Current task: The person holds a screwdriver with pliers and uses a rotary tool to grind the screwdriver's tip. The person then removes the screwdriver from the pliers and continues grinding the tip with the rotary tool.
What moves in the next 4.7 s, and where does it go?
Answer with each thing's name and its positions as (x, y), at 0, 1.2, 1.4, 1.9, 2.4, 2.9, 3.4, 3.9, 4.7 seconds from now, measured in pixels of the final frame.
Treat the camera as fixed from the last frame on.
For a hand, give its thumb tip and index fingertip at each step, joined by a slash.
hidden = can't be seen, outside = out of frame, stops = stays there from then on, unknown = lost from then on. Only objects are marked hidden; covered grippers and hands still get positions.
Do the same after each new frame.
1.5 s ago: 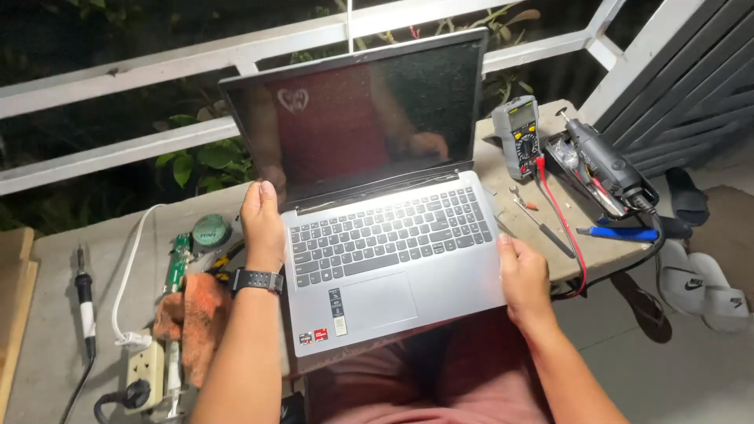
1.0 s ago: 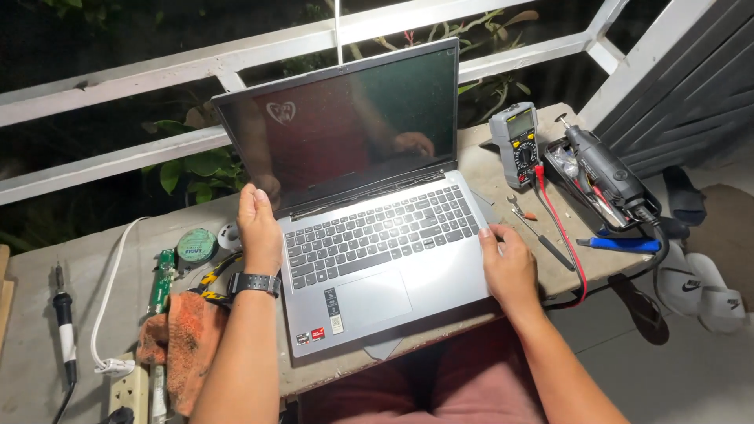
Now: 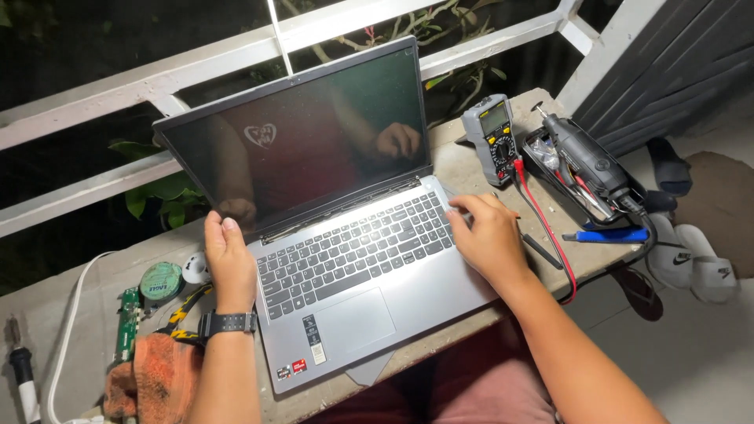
right hand: (450, 214)/(449, 205) (419, 175)/(425, 177) (419, 177)/(427, 181) stops

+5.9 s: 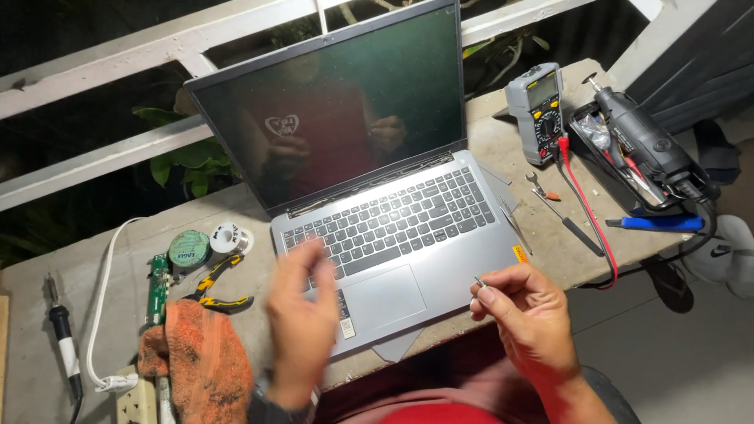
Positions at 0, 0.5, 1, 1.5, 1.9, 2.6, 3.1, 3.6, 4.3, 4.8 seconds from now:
small silver metal bit: (481, 283) (430, 325) (391, 327) (355, 355) (301, 415) (300, 410) (268, 416) (224, 378) (198, 405) (201, 390)
yellow and black pliers: (205, 290) (205, 290) (205, 290) (205, 290) (205, 290) (205, 290) (205, 290) (205, 290) (221, 297) (229, 307)
left hand: (328, 266)/(325, 245) (420, 339)/(426, 327) (389, 334)/(395, 328) (350, 365)/(347, 345) (298, 423)/(290, 394) (294, 422)/(297, 413) (275, 417)/(281, 414) (233, 379)/(254, 372) (198, 410)/(200, 400) (202, 396)/(201, 393)
right hand: (483, 293)/(487, 284) (436, 335)/(438, 327) (407, 350)/(395, 331) (380, 367)/(368, 333) (320, 416)/(304, 421) outside/(293, 411) outside/(258, 422) (230, 381)/(215, 376) (228, 321)/(208, 274) (243, 322)/(216, 300)

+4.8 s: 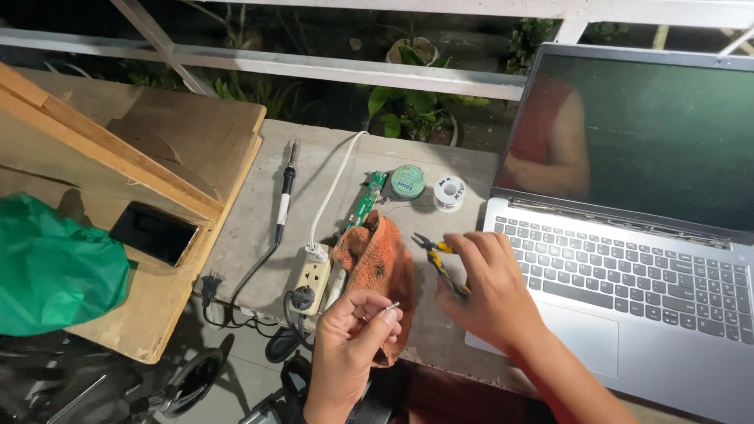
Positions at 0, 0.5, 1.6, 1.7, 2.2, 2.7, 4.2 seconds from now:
small silver metal bit: (392, 307) (453, 329) (509, 331) (504, 326) (498, 330) (500, 332) (527, 342)
yellow and black pliers: (438, 254) (463, 313) (479, 338) (479, 340) (481, 342) (483, 345) (502, 352)
left hand: (391, 313)/(391, 310) (451, 335)/(451, 326) (485, 360)/(494, 306) (487, 361)/(496, 310) (493, 356)/(503, 307) (499, 355)/(505, 318) (521, 364)/(515, 311)
right hand: (447, 275)/(446, 244) (460, 351)/(475, 330) (523, 330)/(517, 323) (518, 331)/(514, 325) (509, 336)/(505, 329) (509, 340)/(504, 332) (537, 354)/(536, 326)

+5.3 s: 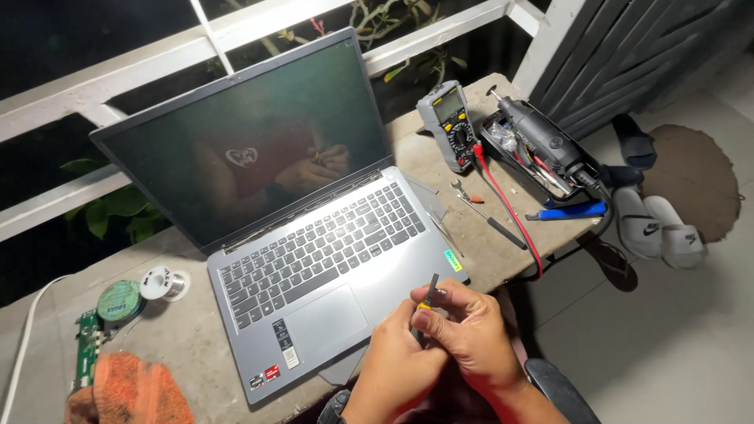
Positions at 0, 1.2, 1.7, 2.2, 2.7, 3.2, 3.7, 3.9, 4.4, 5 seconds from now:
small silver metal bit: hidden (465, 329) (454, 352) outside outside outside outside outside outside outside
yellow and black pliers: (424, 306) (455, 346) (448, 374) outside outside outside outside outside outside outside
black corded rotary tool: (542, 138) (551, 133) (746, 149) (684, 416) outside outside outside outside outside outside
left hand: (440, 340)/(448, 302) (489, 357)/(468, 379) (487, 378)/(467, 405) outside outside outside outside outside outside outside
right hand: (413, 316)/(412, 298) (532, 146)/(554, 117) (704, 144)/(692, 120) (663, 342)/(594, 326) outside outside outside outside outside outside

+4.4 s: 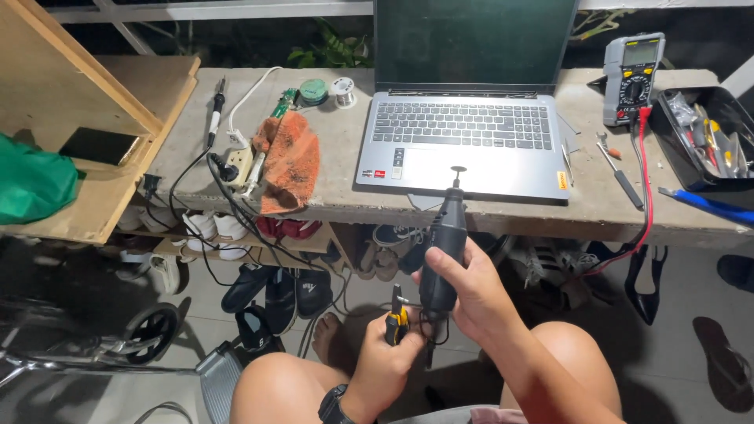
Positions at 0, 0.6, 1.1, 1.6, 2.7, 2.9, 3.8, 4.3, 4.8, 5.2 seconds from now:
small silver metal bit: (402, 299) (405, 291) (365, 278) (346, 275) (360, 281) (358, 278) (335, 233) (325, 211) (329, 204) (330, 206)
yellow and black pliers: (397, 317) (399, 310) (362, 296) (345, 295) (355, 300) (353, 296) (327, 238) (314, 211) (319, 205) (319, 205)
black corded rotary tool: (443, 253) (438, 254) (417, 278) (396, 290) (396, 293) (395, 295) (376, 316) (382, 268) (369, 268) (354, 269)
left hand: (423, 329)/(429, 335) (427, 320)/(420, 332) (392, 304)/(400, 290) (373, 302)/(380, 289) (388, 310)/(385, 287) (383, 307)/(383, 291) (296, 248)/(278, 287) (310, 201)/(291, 242) (314, 191)/(296, 231) (318, 189)/(301, 232)
right hand: (430, 250)/(435, 248) (450, 244)/(430, 239) (428, 260)/(410, 277) (392, 318)/(381, 281) (385, 329)/(386, 284) (384, 332)/(382, 282) (362, 306)/(363, 293) (361, 261)/(368, 238) (352, 257)/(358, 241) (342, 252)/(345, 254)

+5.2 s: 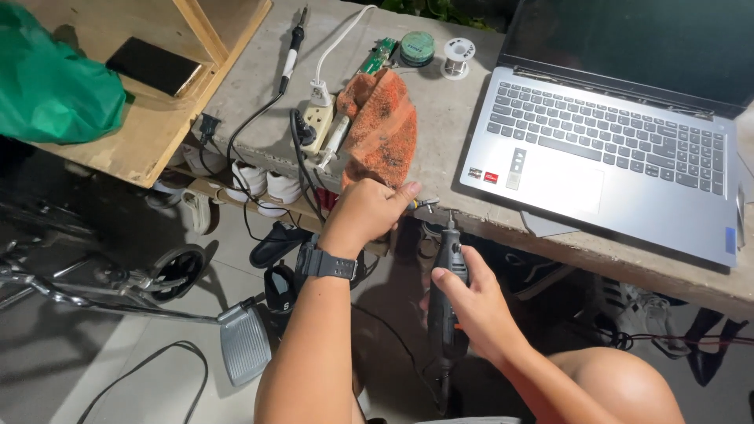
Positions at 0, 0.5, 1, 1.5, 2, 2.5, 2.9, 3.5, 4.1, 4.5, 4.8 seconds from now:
left hand: (419, 184)/(388, 231) (403, 182)/(380, 219) (403, 183)/(385, 212) (402, 186)/(394, 208) stops
right hand: (438, 271)/(438, 272) (431, 264)/(434, 267) (435, 263)/(436, 269) (433, 264)/(435, 248) stops

